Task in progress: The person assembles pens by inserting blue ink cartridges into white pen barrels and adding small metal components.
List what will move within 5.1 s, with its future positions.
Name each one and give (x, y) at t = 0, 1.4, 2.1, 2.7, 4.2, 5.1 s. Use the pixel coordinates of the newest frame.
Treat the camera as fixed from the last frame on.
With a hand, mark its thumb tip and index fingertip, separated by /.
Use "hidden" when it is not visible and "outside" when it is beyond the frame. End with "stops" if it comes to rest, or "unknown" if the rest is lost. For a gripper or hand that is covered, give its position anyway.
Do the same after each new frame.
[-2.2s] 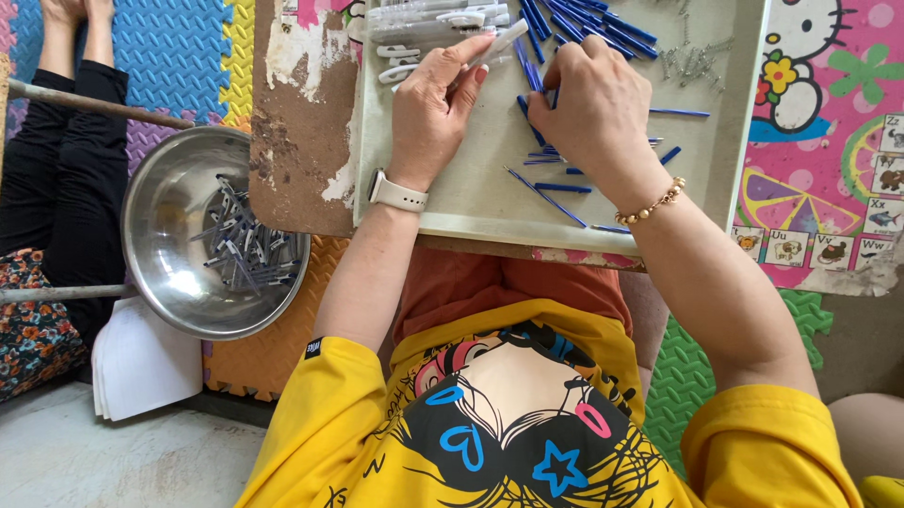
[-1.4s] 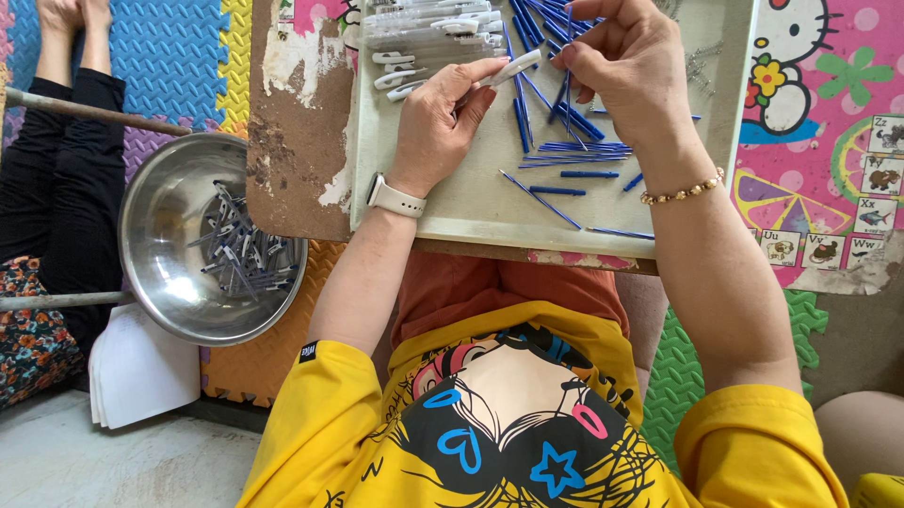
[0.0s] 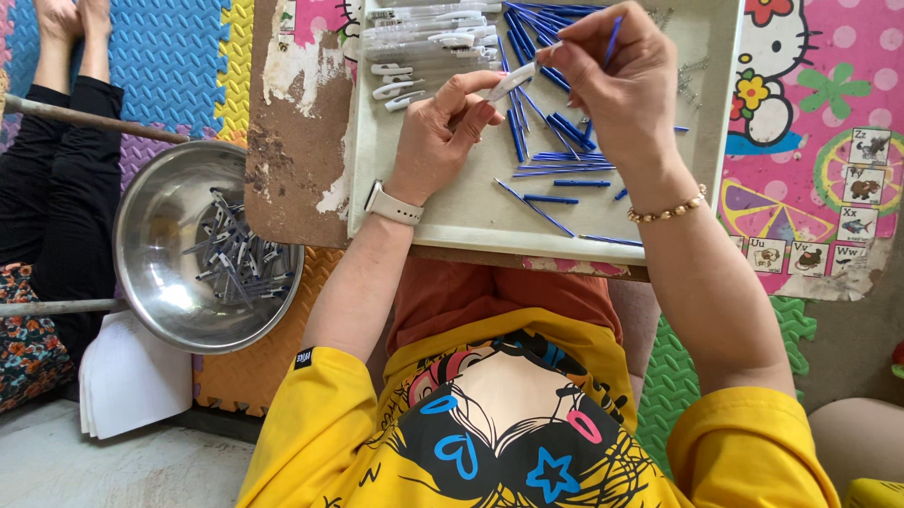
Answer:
white pen barrel: (511, 82) (493, 73) (503, 77) (508, 81) (393, 82) hidden
dark blue pen tube: hidden hidden (576, 34) (561, 49) hidden hidden
left hand: (492, 110)/(502, 81) (485, 103)/(488, 70) (487, 104)/(495, 75) (491, 107)/(500, 78) (394, 102)/(399, 75) (418, 72)/(403, 26)
right hand: (552, 41)/(568, 40) (514, 106)/(527, 39) (583, 28)/(594, 15) (565, 41)/(576, 29) (556, 46)/(553, 49) (564, 62)/(564, 65)

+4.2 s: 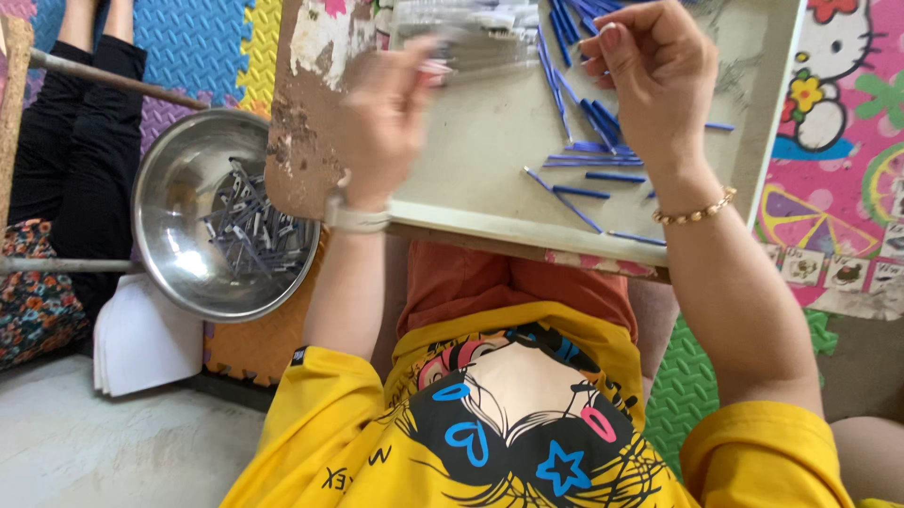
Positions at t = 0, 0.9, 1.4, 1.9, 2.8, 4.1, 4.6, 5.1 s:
white pen barrel: hidden hidden hidden (519, 34) (543, 55) (556, 65) (539, 45) (534, 25)
left hand: (429, 74)/(438, 44) (457, 42)/outside (500, 49)/outside (530, 51)/(527, 27) (534, 71)/(551, 33) (535, 79)/(555, 53) (523, 66)/(539, 32) (515, 52)/(532, 3)
right hand: (610, 24)/(605, 27) (612, 43)/(612, 46) (653, 15)/(652, 24) (670, 17)/(672, 26) (636, 75)/(640, 74) (594, 40)/(605, 34) (606, 35)/(601, 23) (582, 70)/(586, 65)

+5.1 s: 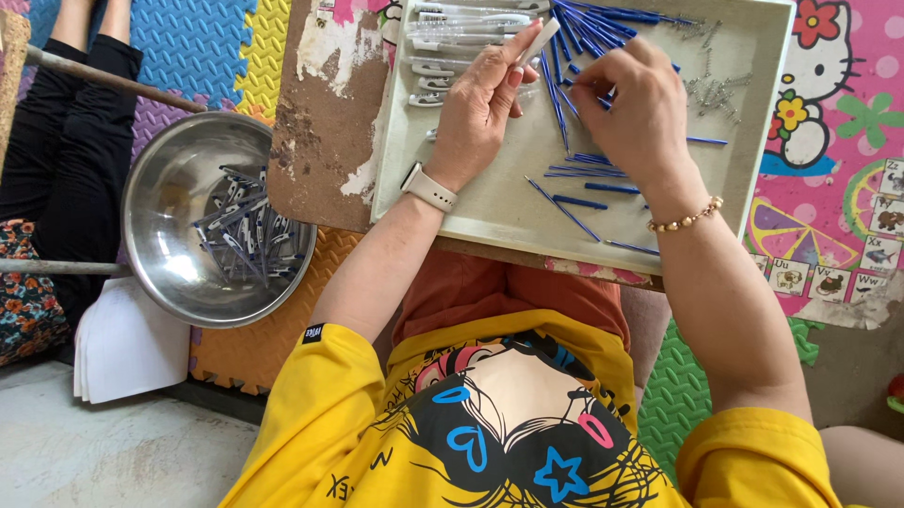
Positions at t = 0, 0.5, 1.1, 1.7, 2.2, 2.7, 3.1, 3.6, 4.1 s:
white pen barrel: (535, 45) (540, 50) (542, 52) (544, 53) (559, 71) stops
thin blue ink cartridge: hidden hidden hidden hidden (647, 18) (632, 30) hidden hidden hidden
left hand: (517, 70)/(534, 25) (522, 74)/(541, 34) (522, 75)/(542, 37) (523, 75)/(545, 38) (533, 88)/(556, 57) stops
right hand: (577, 88)/(582, 84) (580, 107)/(586, 106) (591, 112)/(580, 85) (568, 116)/(568, 84) (643, 36)/(631, 14) (596, 49)/(594, 45) (666, 24)/(639, 31) (608, 131)/(609, 123) (623, 47)/(642, 21)

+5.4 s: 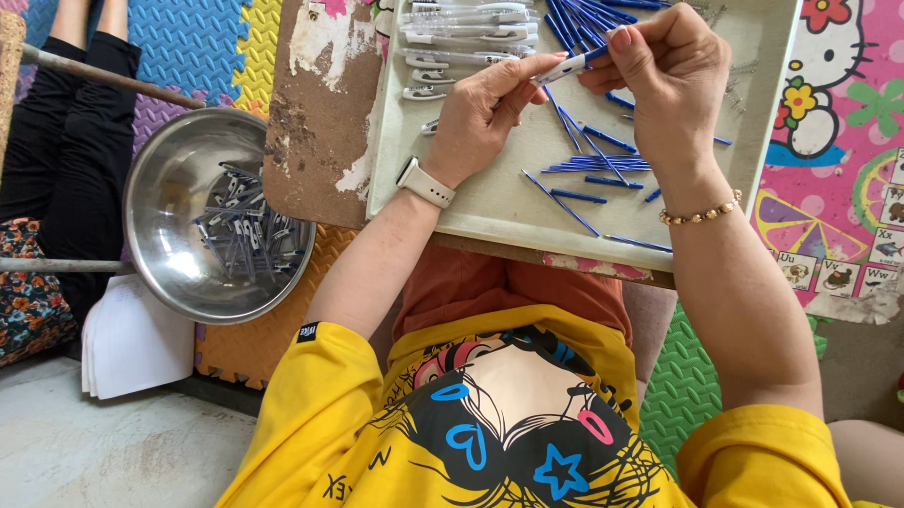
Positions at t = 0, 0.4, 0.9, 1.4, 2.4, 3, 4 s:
white pen barrel: (561, 69) (561, 69) (569, 67) (576, 62) (581, 60) (574, 73) (550, 46)
dark blue pen tube: (603, 51) (602, 52) (604, 51) (620, 42) (618, 40) (605, 49) hidden
left hand: (534, 83)/(559, 58) (534, 82)/(560, 58) (540, 84)/(566, 60) (539, 85)/(560, 60) (546, 87)/(563, 63) (551, 93)/(564, 101) (535, 78)/(548, 75)
right hand: (614, 29)/(621, 47) (612, 29)/(619, 51) (613, 28)/(612, 43) (643, 14)/(629, 31) (645, 6)/(628, 32) (625, 25)/(610, 44) (608, 158)/(595, 152)

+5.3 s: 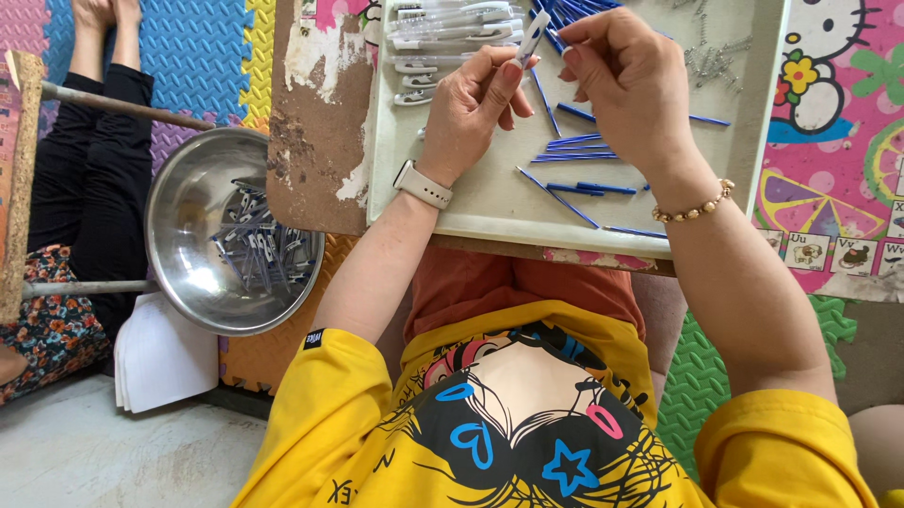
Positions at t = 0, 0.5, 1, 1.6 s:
white pen barrel: (533, 38) (542, 44) (543, 45) (555, 61)
dark blue pen tube: (549, 6) (566, 3) (563, 2) (605, 23)
left hand: (515, 71)/(535, 67) (532, 79)/(538, 72) (537, 80)/(537, 76) (531, 85)/(548, 88)
right hand: (579, 50)/(567, 40) (564, 53)/(553, 49) (569, 49)/(557, 51) outside/(643, 12)

